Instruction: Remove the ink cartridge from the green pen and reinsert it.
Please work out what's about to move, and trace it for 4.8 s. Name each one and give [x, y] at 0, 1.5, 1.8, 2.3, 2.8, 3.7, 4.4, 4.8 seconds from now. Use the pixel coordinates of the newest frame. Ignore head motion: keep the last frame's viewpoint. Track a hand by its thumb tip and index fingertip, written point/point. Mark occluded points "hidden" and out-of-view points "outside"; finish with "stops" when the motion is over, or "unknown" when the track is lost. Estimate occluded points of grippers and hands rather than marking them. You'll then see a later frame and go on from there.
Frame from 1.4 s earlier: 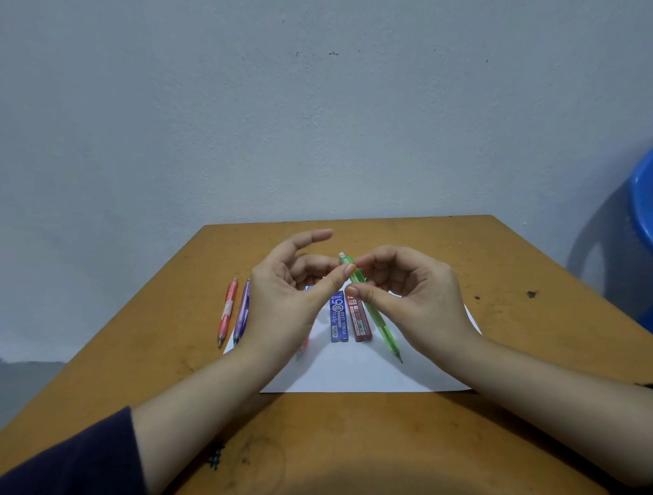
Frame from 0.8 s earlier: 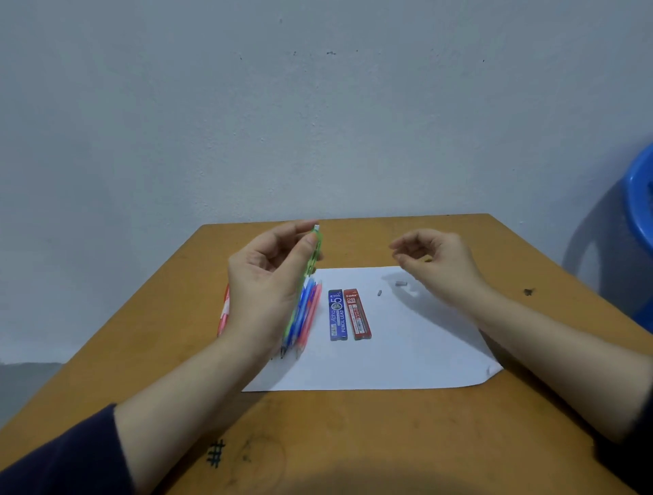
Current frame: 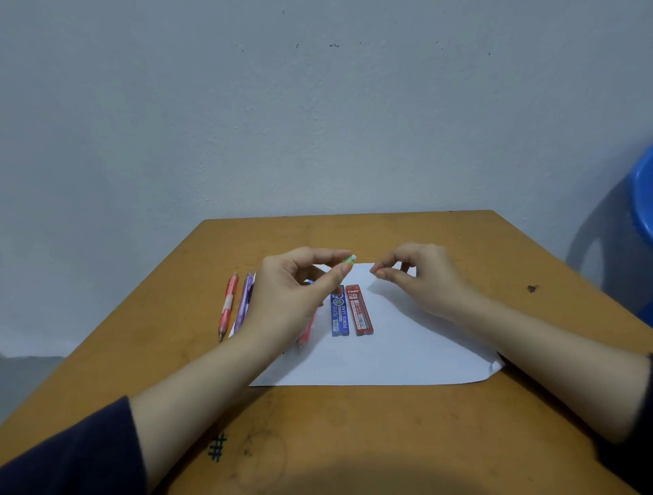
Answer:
green mechanical pencil: [329, 279] [324, 286] stops
green pencil's clear end cap: hidden hidden hidden hidden [385, 267] [367, 267] stops
left hand: [346, 264]/[351, 252] [351, 281]/[351, 269] [355, 285]/[352, 274] [351, 281]/[350, 269] [349, 280]/[350, 268] [348, 277]/[351, 263] [348, 281]/[348, 272] [347, 283]/[355, 272]
right hand: [376, 269]/[371, 271] [364, 269]/[359, 258] [365, 278]/[360, 265] [400, 275]/[393, 261] [388, 264]/[381, 265] [371, 264]/[360, 259] [369, 265]/[363, 259] [365, 269]/[365, 261]

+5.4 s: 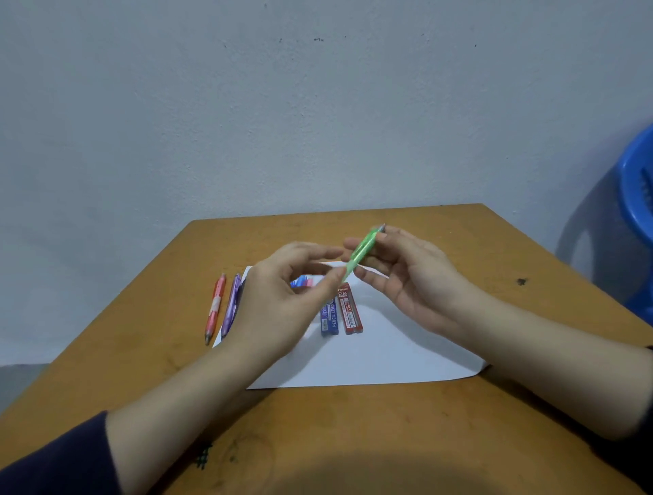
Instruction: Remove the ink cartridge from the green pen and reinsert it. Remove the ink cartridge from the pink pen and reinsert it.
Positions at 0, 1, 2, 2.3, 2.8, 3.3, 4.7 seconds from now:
green mechanical pencil: [348, 268] [407, 279] [407, 280] [396, 269] [375, 259] [432, 265] [434, 274]
green pencil's clear end cap: [383, 228] [440, 235] [437, 233] [419, 223] [389, 206] hidden hidden
left hand: [339, 271]/[346, 256] [354, 268]/[405, 341] [351, 264]/[403, 343] [362, 287]/[396, 340] [357, 294]/[369, 308] [303, 269]/[317, 256] [302, 276]/[309, 265]
right hand: [371, 235]/[369, 234] [429, 225]/[442, 251] [424, 226]/[440, 250] [415, 222]/[413, 230] [370, 234]/[352, 221] [414, 252]/[414, 245] [417, 249]/[411, 227]

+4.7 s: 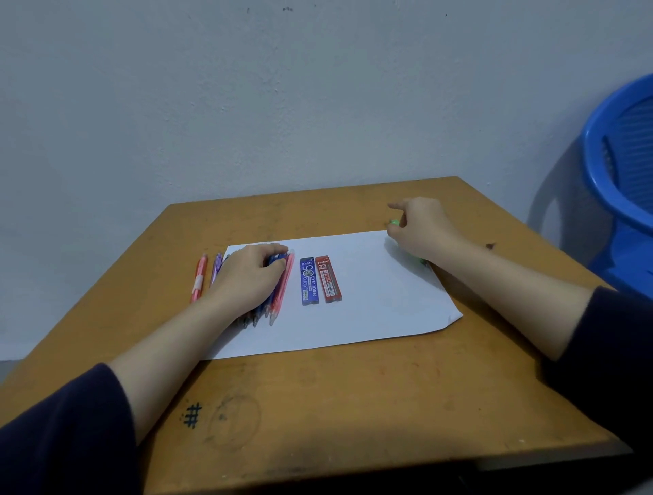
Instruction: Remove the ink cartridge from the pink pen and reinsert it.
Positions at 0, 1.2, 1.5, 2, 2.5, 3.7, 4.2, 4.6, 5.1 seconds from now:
green mechanical pencil: [408, 243] [394, 237] [394, 237] [394, 237] [394, 237] [394, 237] [394, 237] hidden hidden
pink mechanical pencil: [282, 287] [293, 287] [302, 271] [295, 263] [288, 247] [281, 250] [281, 251] stops
pink pencil's clear end cap: hidden [292, 256] [299, 220] [298, 208] [308, 210] [347, 256] hidden hidden hidden
pink pencil's small white eraser plug: hidden hidden hidden hidden hidden [312, 234] [314, 235] [323, 244] [337, 238]
left hand: [282, 251]/[289, 241] [271, 252]/[285, 243] [279, 229]/[292, 233] [299, 242]/[301, 230] [297, 237]/[300, 223] [297, 250]/[300, 233] [297, 252]/[300, 235] [300, 260]/[305, 245] [299, 257]/[304, 244]
right hand: [393, 221]/[387, 200] [299, 293]/[288, 313] [300, 275]/[294, 294] [295, 283]/[280, 292] [343, 217]/[331, 204] [356, 252]/[345, 253] [347, 264]/[332, 257] [339, 243]/[329, 232] [343, 234]/[339, 234]

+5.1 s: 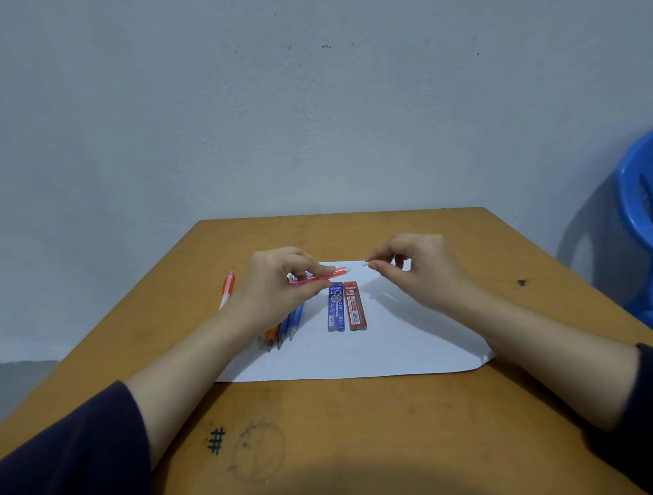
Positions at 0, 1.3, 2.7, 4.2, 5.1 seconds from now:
pink mechanical pencil: [306, 280] [328, 276] [391, 318] [391, 325] [391, 325]
blue lead refill case: [336, 306] [336, 306] [336, 306] [331, 299] [329, 249]
pink pencil's small white eraser plug: [365, 265] hidden [379, 299] stops
left hand: [327, 283]/[332, 270] [332, 273]/[347, 254] [316, 284]/[304, 259] [315, 285]/[303, 261] [323, 268]/[327, 239]
right hand: [372, 261]/[367, 261] [368, 253]/[360, 238] [395, 287]/[387, 286] [324, 316]/[325, 267] [345, 240]/[346, 227]

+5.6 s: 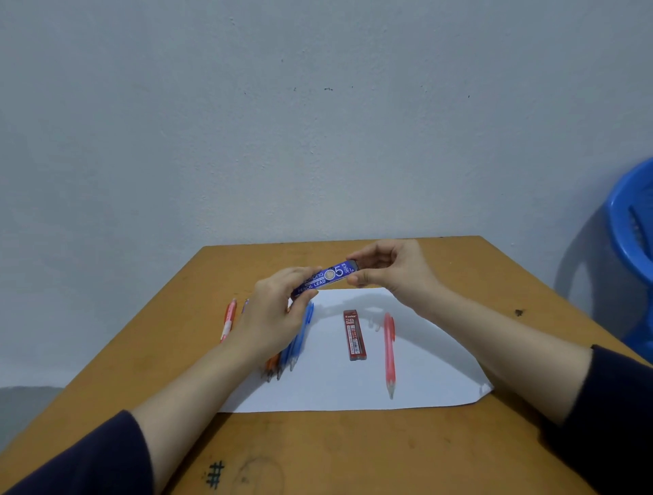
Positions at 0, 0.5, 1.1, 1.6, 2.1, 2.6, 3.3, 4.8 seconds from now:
blue lead refill case: [324, 278] [328, 278] [329, 275] [337, 259] [355, 261] stops
left hand: [312, 289]/[320, 264] [313, 290]/[321, 264] [315, 289]/[321, 261] [325, 281]/[331, 256] [298, 264]/[329, 271] [285, 265]/[333, 276] [283, 267]/[330, 281] [303, 274]/[336, 280]
right hand: [349, 286]/[348, 263] [355, 284]/[350, 263] [359, 263]/[350, 257] [343, 254]/[341, 237] [361, 267]/[334, 237] [361, 262]/[347, 227] [366, 257]/[341, 253] [371, 260]/[340, 254]

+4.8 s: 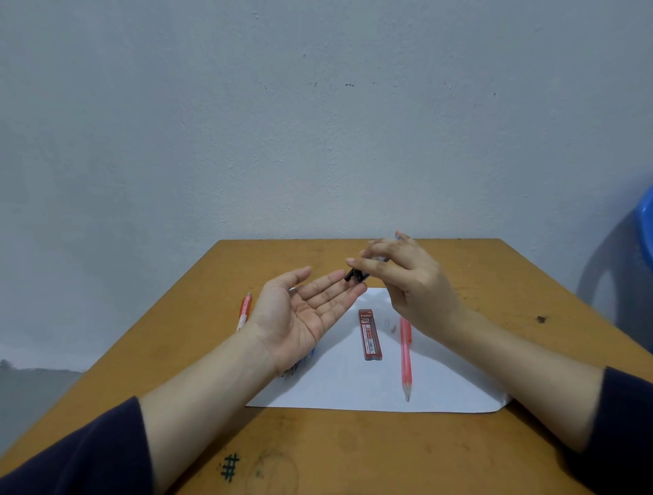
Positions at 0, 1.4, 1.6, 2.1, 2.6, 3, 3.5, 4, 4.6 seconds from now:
blue lead refill case: [375, 261] [376, 259] [377, 257] [381, 260] [376, 266] [371, 269] [370, 273] [365, 270] [353, 286]
thin pencil lead: hidden [349, 269] [345, 265] [342, 259] [341, 263] [341, 266] [339, 275] [328, 277] [319, 278]
left hand: [321, 271]/[353, 278] [334, 273]/[338, 273] [326, 268]/[331, 264] [320, 259]/[323, 250] [324, 262]/[328, 251] [326, 265]/[329, 255] [327, 267]/[327, 252] [323, 266]/[326, 249] [314, 263]/[315, 249]
right hand: [389, 259]/[358, 252] [380, 259]/[364, 240] [378, 259]/[365, 237] [371, 265]/[361, 236] [366, 272]/[355, 241] [358, 278]/[349, 246] [357, 279]/[348, 246] [356, 274]/[360, 226] [353, 275]/[350, 250]

